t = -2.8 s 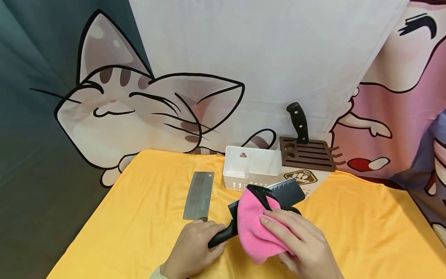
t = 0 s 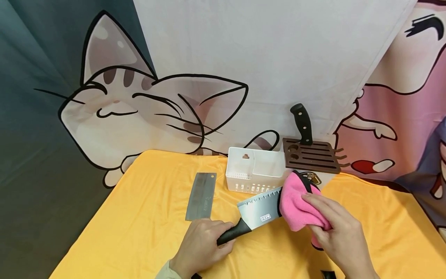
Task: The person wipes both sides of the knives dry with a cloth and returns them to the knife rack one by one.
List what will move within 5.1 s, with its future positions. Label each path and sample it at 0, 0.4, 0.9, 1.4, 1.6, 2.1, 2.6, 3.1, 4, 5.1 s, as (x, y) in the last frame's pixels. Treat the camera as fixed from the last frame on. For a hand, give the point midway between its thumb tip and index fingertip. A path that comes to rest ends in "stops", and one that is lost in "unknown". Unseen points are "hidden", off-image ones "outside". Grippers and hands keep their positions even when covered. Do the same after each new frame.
pink cloth with black trim: (301, 204) (294, 209) (277, 223) (259, 231) (258, 229) (264, 222) (279, 212) (293, 205) (303, 203) (275, 217)
left hand: (234, 237) (232, 236) (233, 239) (232, 245) (232, 246) (234, 243) (233, 240) (233, 237) (227, 233) (232, 236)
right hand: (307, 210) (297, 216) (279, 229) (260, 238) (260, 235) (268, 226) (283, 215) (296, 211) (314, 209) (280, 229)

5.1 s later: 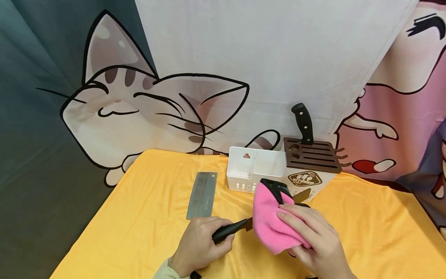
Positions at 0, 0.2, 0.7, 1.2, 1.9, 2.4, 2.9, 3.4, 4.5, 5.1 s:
pink cloth with black trim: (276, 216) (266, 222) (251, 231) (255, 228) (275, 209) (288, 200) (293, 200) (278, 211) (257, 228) (265, 219)
black knife with black handle: (256, 218) (255, 216) (252, 215) (254, 215) (256, 218) (254, 218) (252, 215) (248, 210) (253, 213) (255, 216)
left hand: (233, 235) (232, 234) (230, 231) (232, 232) (235, 234) (234, 232) (232, 229) (229, 225) (233, 230) (234, 234)
right hand: (281, 228) (270, 236) (254, 243) (256, 235) (285, 214) (300, 207) (303, 207) (287, 218) (263, 231) (274, 222)

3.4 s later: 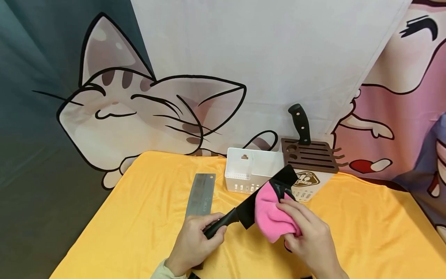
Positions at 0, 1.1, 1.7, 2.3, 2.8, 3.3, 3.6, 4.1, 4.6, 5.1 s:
pink cloth with black trim: (276, 212) (255, 229) (263, 220) (285, 205) (302, 201) (327, 198) (331, 198) (338, 198) stops
black knife with black handle: (246, 211) (251, 214) (253, 217) (252, 219) (251, 218) (251, 219) (251, 216) (251, 184) (271, 139) (284, 132)
left hand: (227, 226) (231, 231) (232, 235) (232, 234) (228, 233) (221, 232) (218, 219) (217, 173) (237, 125) (259, 114)
right hand: (285, 218) (261, 232) (272, 222) (296, 209) (312, 205) (344, 201) (350, 202) (356, 201) stops

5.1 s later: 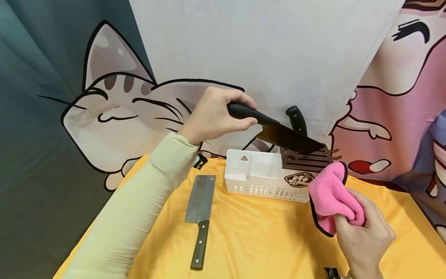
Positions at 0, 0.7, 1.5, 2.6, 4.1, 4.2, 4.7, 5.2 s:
pink cloth with black trim: (333, 198) (331, 197) (328, 198) (326, 198) (325, 199) stops
black knife with black handle: (279, 133) (294, 126) (317, 127) (328, 141) stops
left hand: (255, 116) (283, 99) (333, 94) (339, 132) (222, 159) (216, 170) (204, 215) (203, 230)
right hand: (350, 200) (348, 200) (343, 200) (342, 199) (339, 200) stops

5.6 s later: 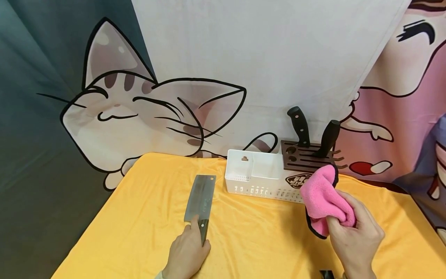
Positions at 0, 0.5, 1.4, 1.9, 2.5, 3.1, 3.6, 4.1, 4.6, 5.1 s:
pink cloth with black trim: (325, 200) (322, 200) (318, 201) (303, 203) (279, 219) (255, 229) (260, 228) (288, 214) (303, 212) (290, 220)
steel cleaver with green handle: (199, 208) (199, 207) (214, 192) (239, 203) (251, 212) (259, 217) (267, 222) (267, 224) (268, 220) (259, 214)
left hand: (201, 230) (200, 228) (207, 222) (226, 240) (237, 252) (239, 264) (241, 271) (252, 264) (247, 261) (241, 257)

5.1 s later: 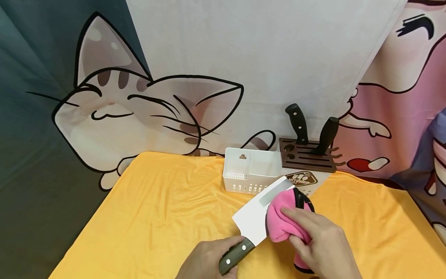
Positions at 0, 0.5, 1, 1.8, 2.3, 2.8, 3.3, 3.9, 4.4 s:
pink cloth with black trim: (289, 219) (276, 229) (265, 231) (294, 213) (322, 210) (322, 210) (303, 209) (280, 212) (265, 222)
steel cleaver with green handle: (259, 219) (260, 221) (262, 222) (266, 226) (263, 223) (257, 219) (255, 220) (254, 220) (250, 218)
left hand: (240, 257) (241, 258) (241, 260) (242, 262) (239, 258) (232, 251) (231, 253) (233, 251) (230, 255)
right hand: (285, 224) (274, 236) (260, 236) (291, 211) (333, 203) (339, 205) (315, 207) (283, 215) (266, 230)

